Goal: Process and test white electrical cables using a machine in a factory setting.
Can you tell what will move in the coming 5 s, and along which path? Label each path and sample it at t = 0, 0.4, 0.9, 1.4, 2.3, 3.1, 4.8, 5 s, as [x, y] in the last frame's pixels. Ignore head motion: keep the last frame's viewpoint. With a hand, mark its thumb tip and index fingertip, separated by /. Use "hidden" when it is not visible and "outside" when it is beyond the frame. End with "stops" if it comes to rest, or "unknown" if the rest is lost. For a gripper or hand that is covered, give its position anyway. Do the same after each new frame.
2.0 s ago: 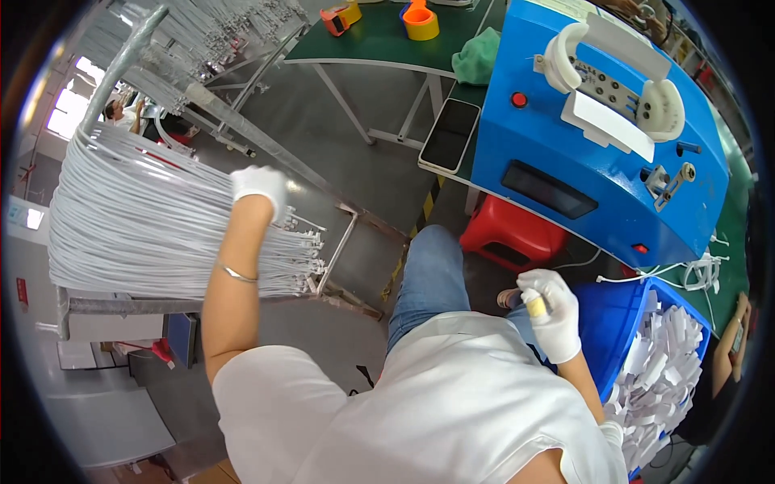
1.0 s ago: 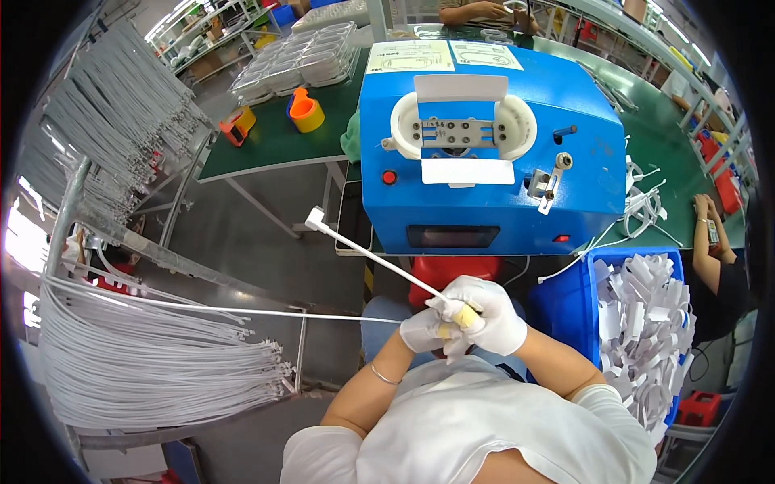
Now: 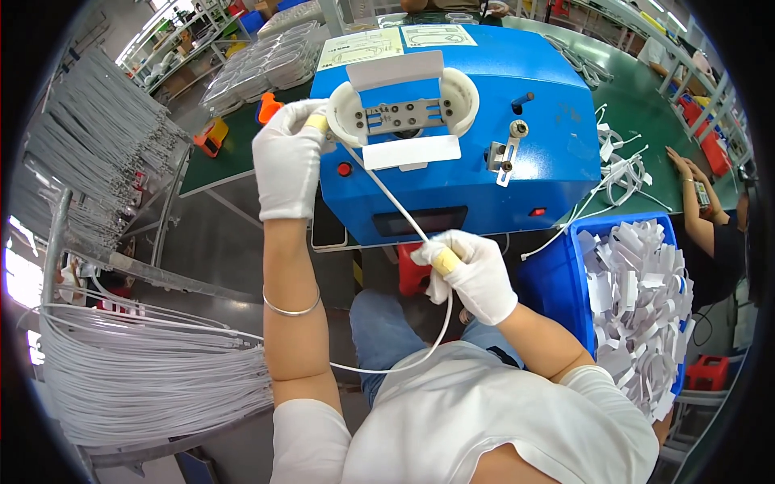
white cable: [448, 312] [565, 258] [576, 225] [602, 255] [455, 82] [397, 80] [615, 136] [610, 139]
white cardboard cable holder: [411, 151] [411, 151] [411, 151] [411, 151] [411, 151] [412, 152] [618, 128] [614, 143]
left hand: [325, 107]/[326, 101] [323, 153]/[321, 136] [401, 367]/[411, 356] [488, 353]/[497, 344] [427, 40]/[461, 42] [366, 89]/[366, 72] [307, 333]/[304, 334] [335, 365]/[329, 362]
right hand: [429, 246]/[422, 260] [586, 186]/[579, 197] [570, 103]/[569, 114] [593, 169]/[590, 176] [466, 25]/[467, 18] [416, 76]/[420, 67] [655, 156]/[649, 152] [559, 220]/[566, 209]

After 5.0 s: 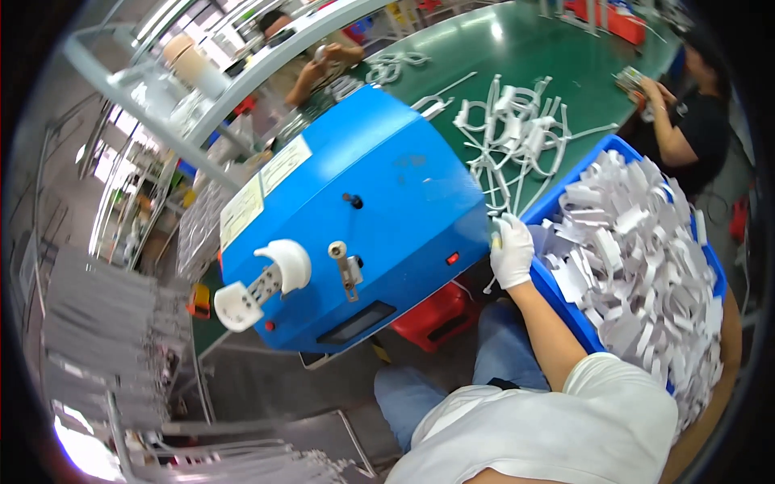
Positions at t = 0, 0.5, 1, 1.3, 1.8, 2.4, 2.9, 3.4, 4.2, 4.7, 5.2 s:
large bundle of white cables: [260, 468] [260, 468] [260, 468] outside [190, 475] [177, 457] [213, 470] stops
left hand: [388, 441]/[383, 440] [395, 441]/[391, 440] outside unknown
right hand: [500, 232]/[500, 219] [505, 221]/[502, 208] [505, 218]/[500, 202] [509, 218]/[501, 201] [507, 209]/[503, 197] [512, 224]/[507, 209] [513, 227]/[512, 209] [514, 229]/[510, 212] [506, 229]/[503, 212] [511, 245]/[507, 234] [605, 283]/[598, 265]

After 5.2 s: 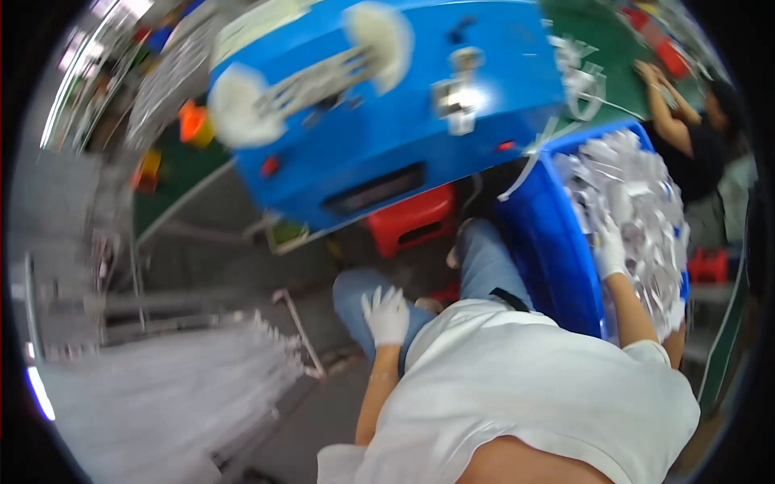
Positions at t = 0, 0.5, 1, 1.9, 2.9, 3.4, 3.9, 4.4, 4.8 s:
white cardboard cable holder: hidden hidden hidden hidden hidden [680, 190] [593, 141] [345, 197] [358, 102]
left hand: [398, 303]/[395, 291] [379, 293]/[366, 283] [381, 290]/[370, 281] [378, 293]/[368, 282] [366, 294]/[358, 284] [368, 295]/[360, 286] [421, 276]/[417, 261] [416, 182]/[395, 126] [252, 92]/[240, 51]
right hand: [597, 234]/[596, 215] [627, 239]/[627, 222] [616, 290]/[632, 268] [624, 275]/[630, 268] [665, 219]/[678, 214] [691, 194]/[694, 187] [668, 130]/[650, 96] [470, 231]/[491, 170] [472, 52]/[472, 1]

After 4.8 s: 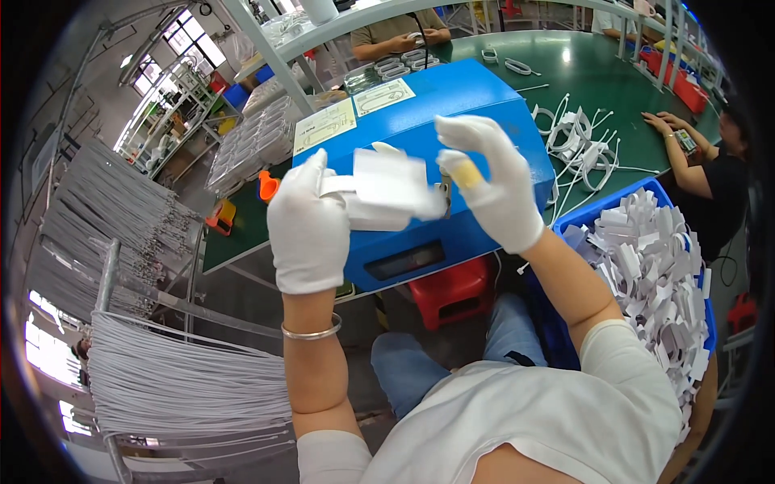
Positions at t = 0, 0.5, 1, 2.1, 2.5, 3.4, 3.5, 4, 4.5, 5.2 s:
large bundle of white cables: [188, 381] [188, 381] [188, 381] [164, 385] [175, 389] [182, 383] stops
white cardboard cable holder: [387, 194] [360, 223] [362, 205] [369, 211] stops
white cable: hidden hidden hidden hidden hidden [198, 352] [219, 354] [214, 370] [350, 364] [408, 287]
left hand: [325, 182]/[318, 155] [299, 168]/[293, 154] [302, 178]/[290, 165] [100, 309]/[86, 314] [93, 350]/[86, 350] [209, 357]/[210, 357] [227, 350]/[224, 350] [235, 378]/[228, 375] [409, 351]/[413, 340] [280, 204]/[279, 192]
right hand: [447, 161]/[446, 125] [410, 216]/[409, 159] [391, 141]/[387, 134] [491, 217]/[484, 208] [439, 305]/[434, 305] [439, 331]/[436, 332] [446, 332]/[443, 334] [438, 352]/[437, 353] [418, 337]/[408, 322] [409, 300]/[409, 302]

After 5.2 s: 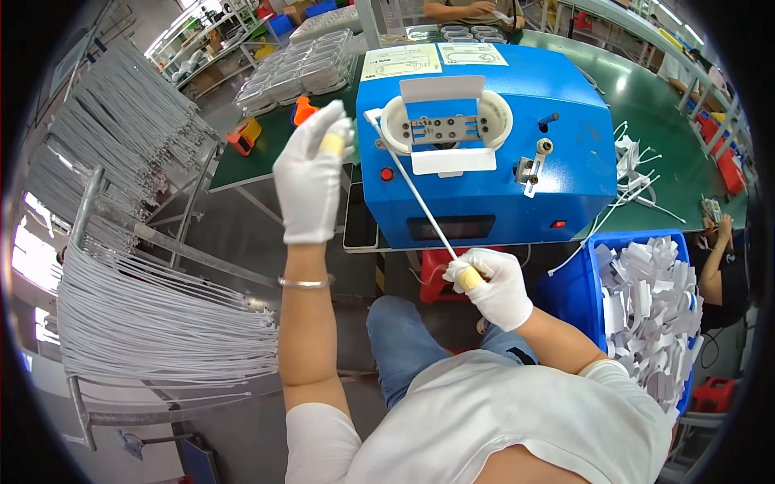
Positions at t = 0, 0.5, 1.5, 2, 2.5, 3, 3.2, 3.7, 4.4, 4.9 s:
white cable: [454, 257] [519, 241] [566, 208] [571, 127] [577, 155] [525, 118] [491, 83] [415, 95] [420, 96] [434, 97]
left hand: [341, 124]/[340, 111] [360, 112]/[370, 108] [376, 138]/[377, 119] [366, 143]/[365, 118] [316, 148]/[314, 119] [355, 59]/[364, 40] [429, 45]/[459, 49] [379, 105]/[384, 96] [410, 99]/[399, 78] [416, 98]/[401, 100]
right hand: [452, 271]/[450, 272] [525, 249]/[519, 268] [579, 209]/[574, 222] [567, 128]/[569, 136] [590, 165]/[587, 182] [564, 100]/[566, 98] [494, 41]/[489, 31] [472, 101]/[459, 90] [439, 88]/[437, 84] [436, 86]/[439, 87]

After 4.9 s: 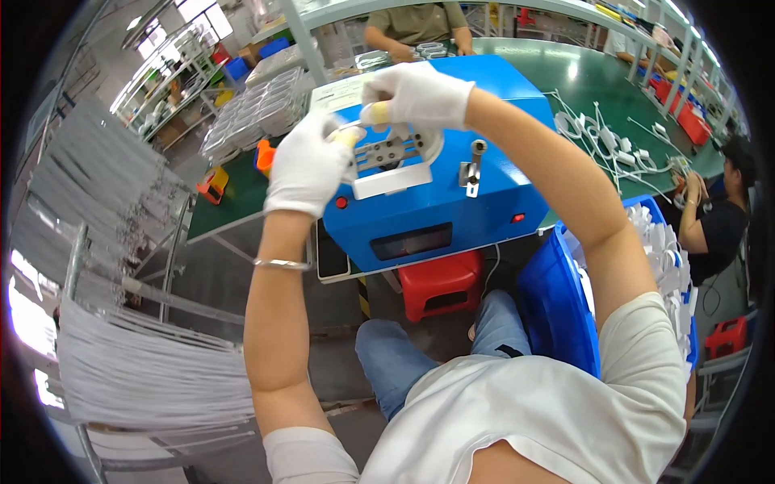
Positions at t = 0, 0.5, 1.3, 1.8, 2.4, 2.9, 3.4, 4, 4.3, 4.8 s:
white cardboard cable holder: [391, 180] [513, 84] hidden hidden hidden hidden hidden hidden hidden hidden
white cable: [369, 126] [535, 102] hidden hidden hidden hidden hidden hidden hidden hidden
white cardboard cable holder: hidden hidden [619, 212] [625, 195] [418, 155] [384, 178] [389, 181] [394, 178] stops
white cable: hidden hidden hidden hidden hidden hidden hidden [195, 342] [271, 328] [414, 317]
left hand: [354, 130]/[342, 134] [235, 172]/[244, 148] [265, 222]/[271, 208] [285, 229]/[291, 219] [374, 139]/[356, 156] [326, 152]/[316, 142] [338, 166]/[326, 148] [206, 343]/[205, 341] [301, 320]/[302, 320] [420, 286]/[422, 277]
right hand: [368, 116]/[372, 116] [544, 83]/[536, 72] [635, 219]/[633, 216] [643, 207]/[643, 203] [480, 166]/[471, 149] [433, 122]/[426, 112] [436, 118]/[427, 109] [481, 258]/[476, 254] [436, 325]/[431, 320] [414, 281]/[412, 285]

